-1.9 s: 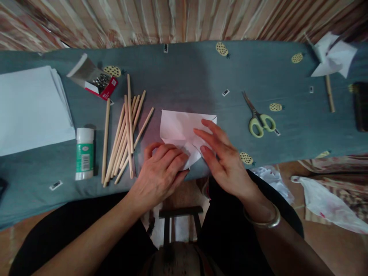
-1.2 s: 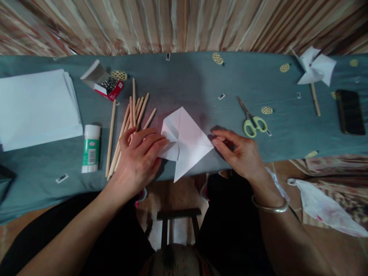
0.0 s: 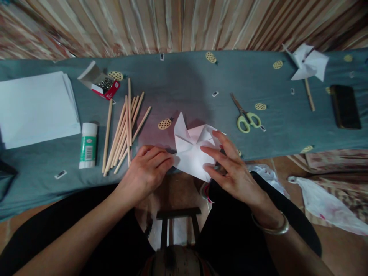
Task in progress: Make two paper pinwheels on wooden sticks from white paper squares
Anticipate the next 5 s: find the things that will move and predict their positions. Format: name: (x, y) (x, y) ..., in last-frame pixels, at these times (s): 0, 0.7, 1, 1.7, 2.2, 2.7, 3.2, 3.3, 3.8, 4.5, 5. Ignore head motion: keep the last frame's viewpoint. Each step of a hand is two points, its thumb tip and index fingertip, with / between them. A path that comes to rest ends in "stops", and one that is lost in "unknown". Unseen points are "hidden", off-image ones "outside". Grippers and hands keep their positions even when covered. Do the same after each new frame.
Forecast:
left hand: (171, 164)/(176, 163) (178, 169)/(180, 162) (169, 153)/(173, 151) (178, 154)/(183, 147) (177, 154)/(183, 147) (183, 161)/(190, 152) (187, 170)/(194, 165) stops
right hand: (210, 165)/(202, 149) (214, 159)/(205, 147) (212, 159)/(202, 146) (213, 166)/(202, 150) (207, 172)/(199, 171) (201, 156)/(199, 159) (199, 157)/(198, 154) (199, 157)/(198, 154) (200, 157)/(196, 154) (199, 159)/(193, 152) (197, 159)/(191, 150)

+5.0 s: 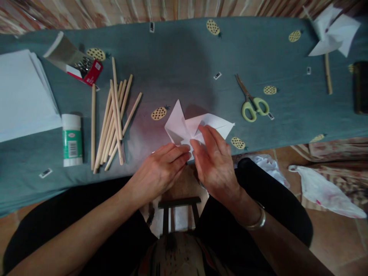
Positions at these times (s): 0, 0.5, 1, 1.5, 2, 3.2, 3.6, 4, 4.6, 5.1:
white paper folded into a pinwheel: (191, 138) (191, 139) (197, 138) (188, 135) (186, 141) (176, 135) (177, 133) (177, 132) (176, 130) (175, 130)
left hand: (185, 165)/(192, 159) (185, 166)/(191, 159) (182, 163)/(188, 157) (167, 151)/(176, 145) (183, 172)/(187, 163) (170, 162)/(179, 152) (170, 160)/(177, 153) stops
right hand: (195, 153)/(188, 143) (194, 152)/(189, 143) (222, 131)/(224, 107) (213, 139)/(216, 117) (212, 146)/(214, 126) (187, 147)/(185, 149) (185, 145)/(184, 142) (186, 146)/(180, 146) (184, 145)/(177, 141) (184, 143)/(174, 138)

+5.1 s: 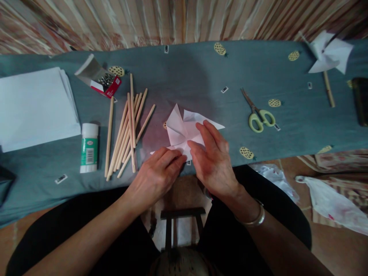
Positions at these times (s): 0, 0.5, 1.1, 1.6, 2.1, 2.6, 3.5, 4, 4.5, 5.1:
right hand: (195, 152)/(185, 146) (192, 150)/(180, 145) (194, 145)/(183, 147) (206, 149)/(193, 143) (201, 129)/(195, 115) (193, 121)/(187, 122) (193, 139)/(190, 142) (194, 140)/(188, 143) (192, 139)/(188, 143) (208, 123)/(200, 121)

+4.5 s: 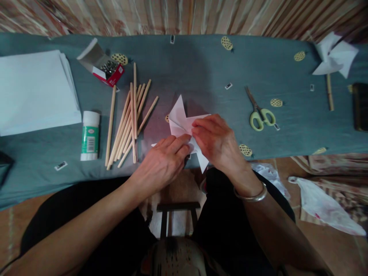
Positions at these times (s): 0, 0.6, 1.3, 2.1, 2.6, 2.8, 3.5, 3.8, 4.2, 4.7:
white paper folded into a pinwheel: (189, 133) (191, 133) (193, 132) (195, 132) (199, 139) (201, 139) (216, 159) (215, 166) (220, 166) (234, 169)
left hand: (183, 157)/(189, 151) (183, 157)/(188, 150) (185, 155)/(193, 140) (183, 144)/(192, 138) (187, 147)/(195, 141) (189, 152)/(199, 146) (203, 182)/(216, 173) (205, 197)/(220, 183) (200, 200)/(220, 186) (178, 190)/(177, 138)
right hand: (194, 133)/(189, 137) (211, 118)/(202, 116) (218, 114)/(211, 103) (213, 142)/(213, 136) (219, 141)/(206, 140) (223, 140)/(209, 136) (218, 166)/(219, 156) (220, 175)/(217, 157) (228, 176)/(223, 159) (246, 181)/(240, 156)

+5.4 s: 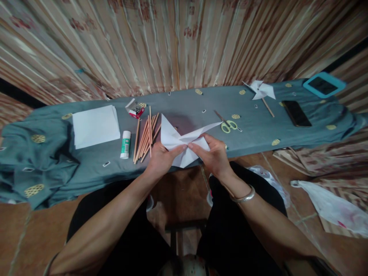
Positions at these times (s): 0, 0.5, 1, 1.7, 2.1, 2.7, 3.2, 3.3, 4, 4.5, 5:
white paper folded into a pinwheel: (187, 144) (184, 142) (180, 144) (177, 138) (182, 140) (187, 145) (187, 147) (187, 147) (183, 140) (188, 144) (194, 149)
left hand: (189, 146)/(185, 140) (187, 143)/(183, 140) (185, 145)/(181, 141) (178, 139)/(174, 134) (181, 144)/(180, 133) (182, 150)/(187, 137) (184, 150)/(187, 138) (184, 150)/(187, 138) (184, 142)/(180, 138) (191, 146)/(187, 137) (195, 152)/(191, 144)
right hand: (189, 144)/(191, 144) (187, 146)/(188, 143) (180, 156)/(182, 140) (211, 135)/(216, 118) (199, 140)/(200, 146) (196, 142)/(201, 150) (194, 146)/(198, 153) (194, 146)/(198, 153) (215, 134)/(210, 133) (200, 140)/(206, 125) (194, 144)/(200, 128)

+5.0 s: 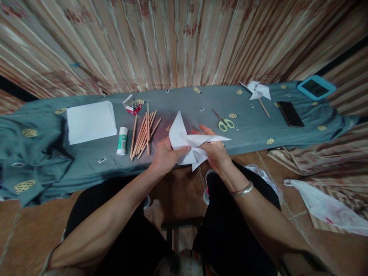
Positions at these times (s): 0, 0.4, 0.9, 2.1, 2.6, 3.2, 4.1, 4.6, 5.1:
white paper folded into a pinwheel: (191, 146) (190, 146) (192, 148) (190, 146) (188, 143) (188, 143) (175, 131) (61, 92) (23, 92)
left hand: (193, 148)/(188, 141) (192, 147)/(187, 140) (194, 150)/(189, 142) (193, 149)/(188, 142) (189, 144)/(186, 139) (189, 144)/(184, 136) (175, 132)/(171, 127) (61, 90)/(60, 89) (19, 88)/(22, 90)
right hand: (191, 140)/(197, 126) (193, 141)/(198, 125) (191, 144)/(197, 125) (191, 143)/(194, 130) (199, 135)/(198, 131) (189, 144)/(196, 127) (197, 131)/(196, 121) (144, 111)/(141, 112) (132, 108)/(131, 110)

